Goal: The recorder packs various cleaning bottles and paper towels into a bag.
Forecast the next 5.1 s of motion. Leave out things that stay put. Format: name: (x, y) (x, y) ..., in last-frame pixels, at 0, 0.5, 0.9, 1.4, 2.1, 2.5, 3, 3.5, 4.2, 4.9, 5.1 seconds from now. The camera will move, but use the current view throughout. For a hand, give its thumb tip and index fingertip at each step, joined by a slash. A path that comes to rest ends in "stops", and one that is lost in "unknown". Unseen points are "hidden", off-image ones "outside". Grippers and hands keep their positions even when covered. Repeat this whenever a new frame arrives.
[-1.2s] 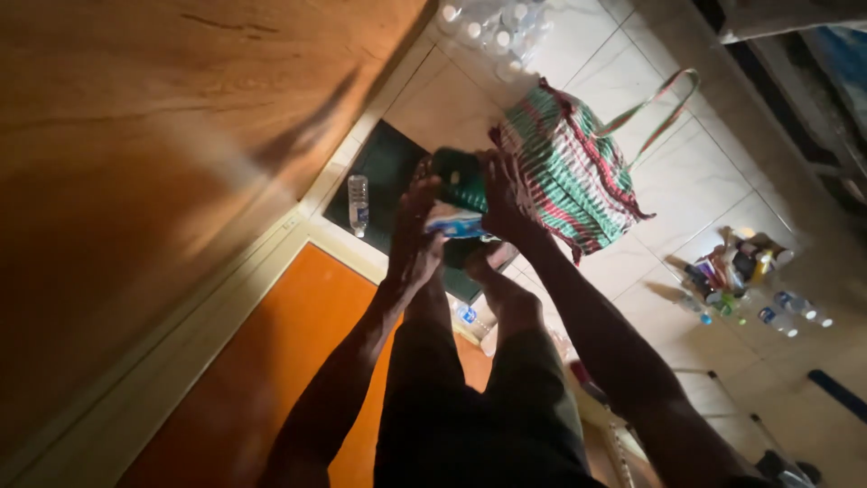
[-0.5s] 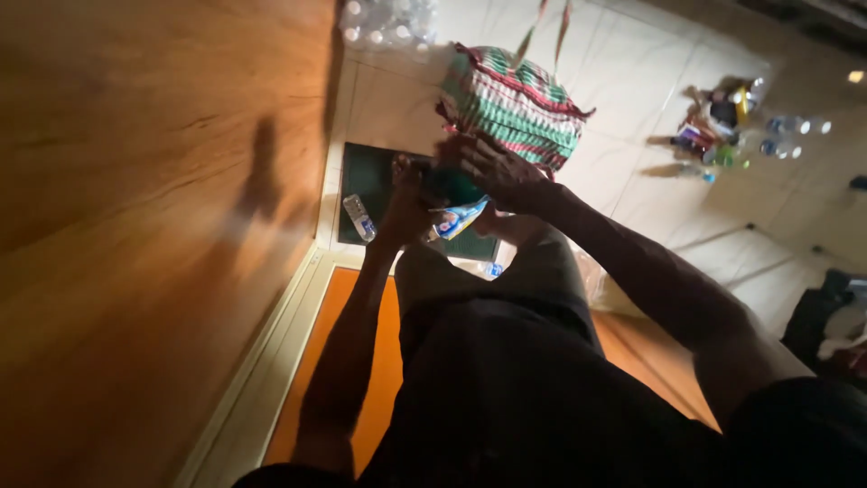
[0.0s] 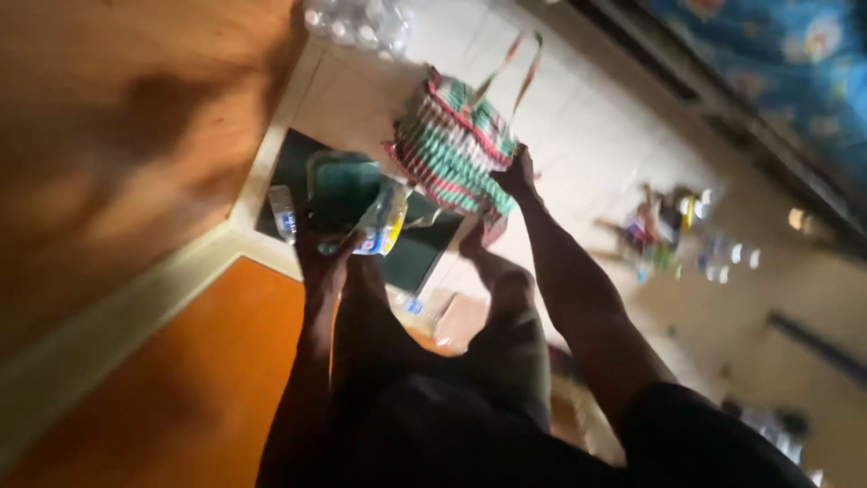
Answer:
dark green plastic container: (343, 190) (399, 221) (379, 217) (377, 179) (335, 205) (253, 231) (216, 268) (200, 271) (153, 258) (192, 243) (210, 251)
blue, white and yellow packet: (383, 221) (442, 222) (423, 216) (424, 177) (390, 202) (306, 229) (269, 252) (252, 266) (211, 255) (248, 241) (265, 249)
green, red and white striped bag: (454, 146) (483, 141) (491, 129) (478, 126) (478, 121) (467, 119) (454, 149) (415, 128) (368, 79) (370, 93) (369, 102)
left hand: (364, 243)/(334, 214) (429, 238)/(408, 238) (418, 236)/(395, 239) (411, 201)/(385, 199) (382, 222)/(343, 227) (306, 253)/(271, 254) (269, 285)/(227, 297) (235, 290)/(203, 294) (195, 282)/(157, 284) (236, 265)/(184, 264) (253, 270)/(204, 269)
right hand: (495, 171)/(523, 138) (441, 178)/(441, 167) (449, 176)/(446, 155) (514, 112)/(533, 90) (501, 169)/(504, 157) (485, 173)/(495, 158) (446, 168)/(460, 130) (409, 149)/(432, 139) (329, 98)/(352, 86) (375, 124)/(373, 109) (383, 101)/(381, 93)

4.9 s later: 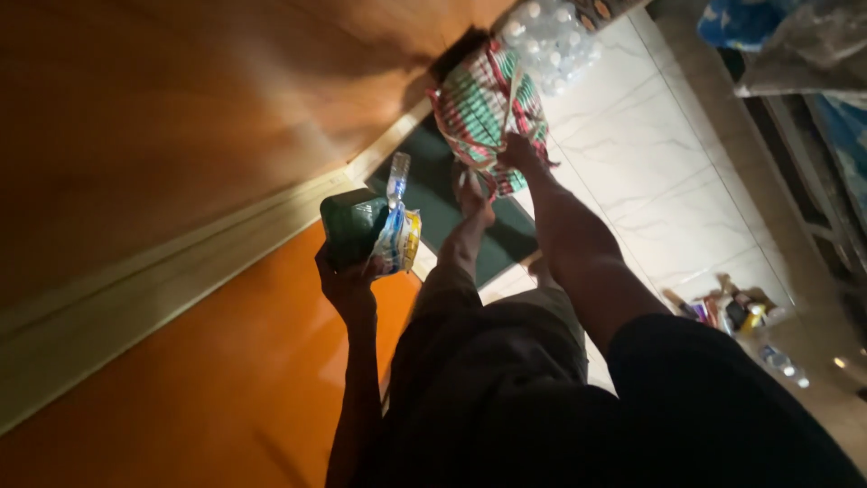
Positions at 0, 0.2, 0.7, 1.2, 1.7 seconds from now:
dark green plastic container: (352, 225) (364, 238) (376, 239) (422, 315) (460, 369)
blue, white and yellow packet: (397, 241) (408, 254) (421, 254) (475, 316) (514, 366)
left hand: (379, 258)/(338, 241) (391, 268)/(352, 251) (403, 271)/(371, 259) (454, 334)/(421, 341) (492, 371)/(450, 377)
right hand: (500, 154)/(503, 139) (519, 139)/(520, 130) (572, 190)/(573, 179) (636, 291)/(630, 280) (673, 310)/(666, 301)

